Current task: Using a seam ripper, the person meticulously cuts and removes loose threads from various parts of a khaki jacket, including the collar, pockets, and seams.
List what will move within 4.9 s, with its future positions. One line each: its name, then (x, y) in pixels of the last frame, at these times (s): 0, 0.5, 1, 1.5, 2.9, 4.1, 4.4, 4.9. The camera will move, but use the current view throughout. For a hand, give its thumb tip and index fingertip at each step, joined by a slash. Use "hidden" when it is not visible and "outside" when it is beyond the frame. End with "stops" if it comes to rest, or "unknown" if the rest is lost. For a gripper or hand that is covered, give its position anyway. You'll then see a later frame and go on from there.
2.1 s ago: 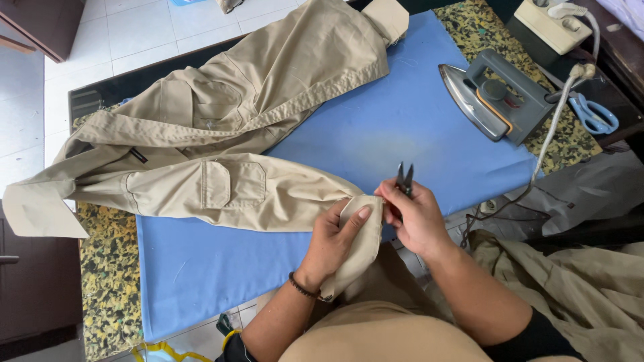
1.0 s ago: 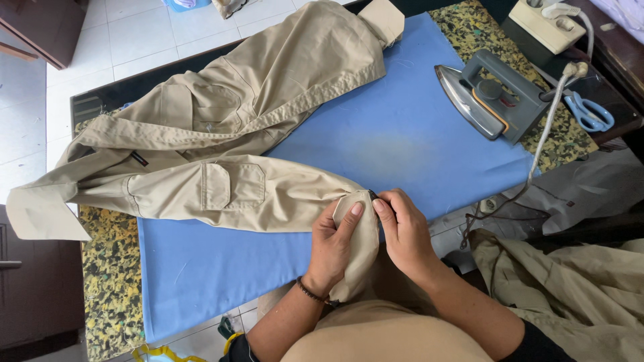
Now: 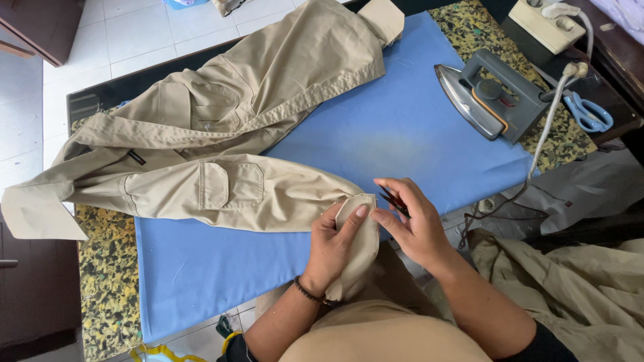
khaki jacket: (224, 125) (222, 125) (225, 125) (226, 125) (220, 145) (199, 139) (194, 143) (190, 150)
black thread snips: (395, 202) (390, 207) (389, 205) (385, 204) (473, 249) (285, 203) (304, 193) (340, 224)
left hand: (364, 209)/(363, 220) (365, 208)/(364, 220) (368, 212)/(367, 223) (368, 214)/(367, 225) (323, 277)/(310, 254) (279, 205)/(276, 199) (294, 218)/(281, 209) (292, 243)/(304, 239)
right hand: (373, 210)/(376, 195) (382, 213)/(382, 198) (387, 210)/(387, 203) (388, 206)/(386, 205) (430, 235)/(442, 246) (284, 210)/(289, 202) (305, 200)/(310, 197) (335, 234)/(334, 222)

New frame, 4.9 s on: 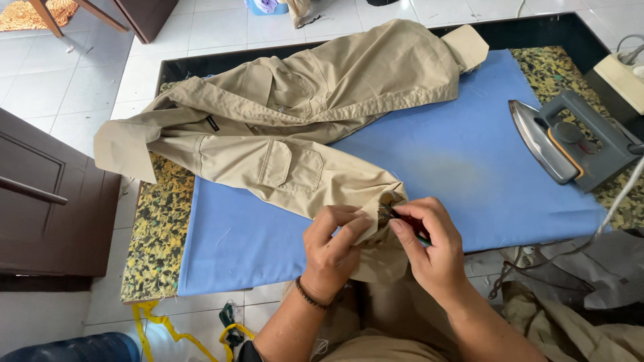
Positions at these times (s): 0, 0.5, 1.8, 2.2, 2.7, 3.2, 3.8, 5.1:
khaki jacket: (287, 116) (289, 117) (294, 118) (297, 117) (298, 117) (299, 117) (303, 117) (299, 109)
black thread snips: (404, 220) (407, 221) (427, 219) (419, 248) (416, 247) (422, 248) (422, 245) (429, 183)
left hand: (354, 226)/(368, 225) (369, 230)/(382, 228) (383, 264)/(388, 246) (379, 245)/(370, 224) (380, 246)/(368, 225) (382, 247)/(371, 226) (389, 254)/(379, 235) (310, 253)/(313, 224)
right hand: (398, 229)/(397, 217) (405, 227)/(407, 218) (409, 227)/(408, 234) (406, 256)/(414, 238) (406, 251)/(412, 245) (407, 250)/(413, 247) (402, 246)/(404, 245) (409, 196)/(408, 205)

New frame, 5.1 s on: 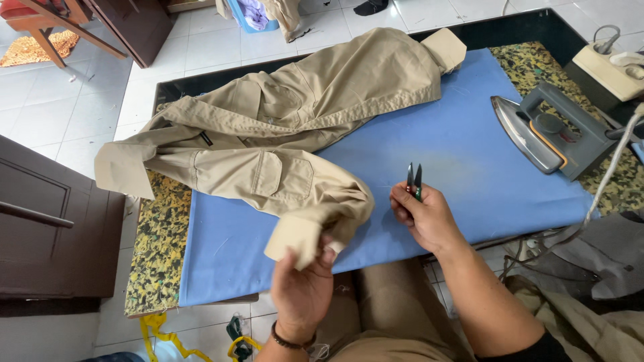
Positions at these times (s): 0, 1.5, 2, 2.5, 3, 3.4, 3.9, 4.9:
khaki jacket: (282, 121) (273, 138) (283, 134) (285, 143) (277, 146) (282, 142) (285, 145) (282, 150)
black thread snips: (415, 182) (481, 183) (488, 259) (359, 227) (452, 251) (433, 221) (453, 206) (306, 191)
left hand: (301, 256)/(303, 228) outside/(431, 342) (292, 232)/(293, 219) (333, 271)/(330, 247) (314, 262)/(315, 255) (280, 201)/(271, 200) (258, 202)/(259, 210) (275, 215)/(280, 211)
right hand: (396, 196)/(396, 204) (458, 181)/(464, 191) (456, 279)/(467, 259) (353, 241)/(354, 220) (431, 259)/(446, 281) (420, 223)/(426, 221) (443, 208)/(455, 210) (290, 190)/(293, 193)

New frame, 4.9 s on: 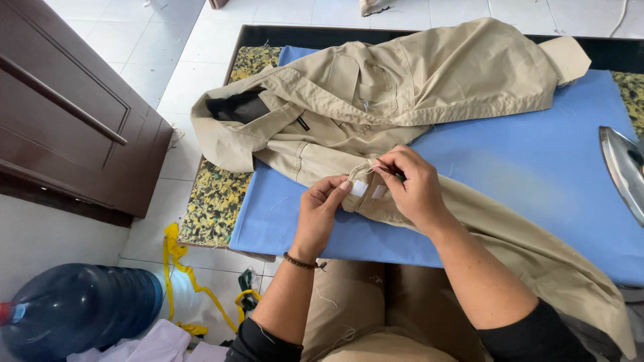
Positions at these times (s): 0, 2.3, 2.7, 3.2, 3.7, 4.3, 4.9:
khaki jacket: (377, 123) (370, 155) (374, 155) (370, 143) (368, 142) (364, 139) (381, 152)
black thread snips: (392, 173) (627, 258) (457, 88) outside hidden hidden (576, 168)
left hand: (348, 187)/(352, 185) (227, 182)/(211, 192) (230, 196)/(211, 188) (216, 173)/(194, 169) (282, 246)/(269, 262) (223, 195)/(198, 189) (336, 253)/(326, 198)
right hand: (375, 167)/(377, 171) (581, 257)/(569, 233) (454, 116)/(451, 119) (492, 24)/(486, 25) (541, 71)/(562, 67) (554, 131)/(557, 117) (569, 171)/(571, 170)

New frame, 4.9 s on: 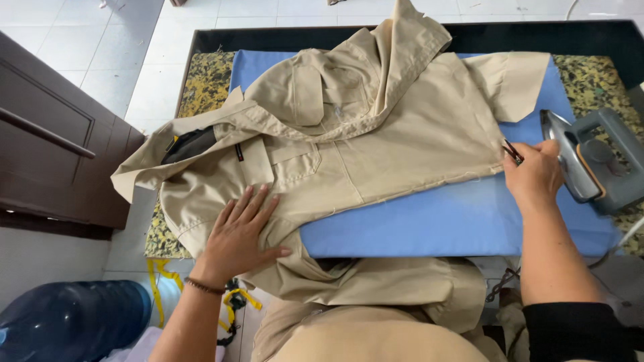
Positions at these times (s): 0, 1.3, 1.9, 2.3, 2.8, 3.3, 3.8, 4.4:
khaki jacket: (327, 156) (324, 158) (331, 159) (336, 151) (339, 147) (339, 147) (344, 146) (341, 157)
black thread snips: (512, 153) (412, 207) (488, 178) (504, 179) (496, 185) (481, 183) (524, 200) (550, 186)
left hand: (292, 256)/(278, 205) (377, 215)/(382, 206) (452, 193)/(456, 190) (458, 187)/(463, 178) (465, 168)/(462, 173) (468, 169)/(463, 175) (498, 196)/(504, 201) (367, 232)/(381, 212)
right hand: (506, 156)/(508, 155) (395, 214)/(400, 217) (469, 183)/(478, 171) (482, 181)/(483, 181) (483, 186)/(487, 181) (472, 189)/(480, 189) (498, 192)/(501, 192) (528, 191)/(524, 197)

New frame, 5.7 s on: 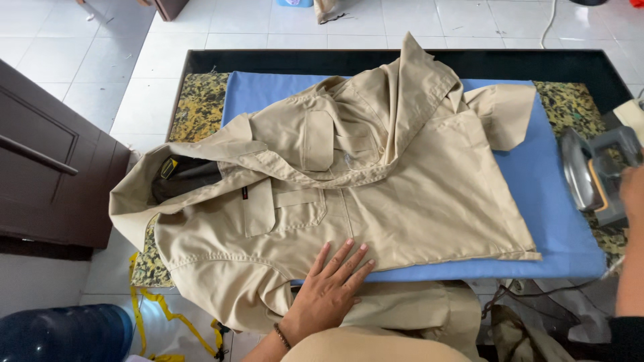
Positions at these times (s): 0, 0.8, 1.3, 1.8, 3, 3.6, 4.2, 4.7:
khaki jacket: (327, 191) (328, 190) (312, 170) (335, 193) (349, 168) (351, 195) (354, 188) (352, 188)
black thread snips: hidden (389, 124) (428, 111) (478, 216) (540, 196) (532, 194) (521, 165) (521, 208)
left hand: (358, 305)/(374, 268) (231, 179)/(233, 155) (235, 233)/(226, 220) (255, 280)/(250, 247) (209, 267)/(205, 276) (166, 257)/(130, 229) (192, 161)/(213, 143) (289, 240)/(264, 192)
right hand: (615, 152)/(625, 133) (385, 138)/(379, 132) (431, 111)/(417, 100) (485, 221)/(472, 202) (531, 196)/(543, 207) (517, 190)/(528, 212) (512, 165)/(532, 158) (505, 210)/(507, 212)

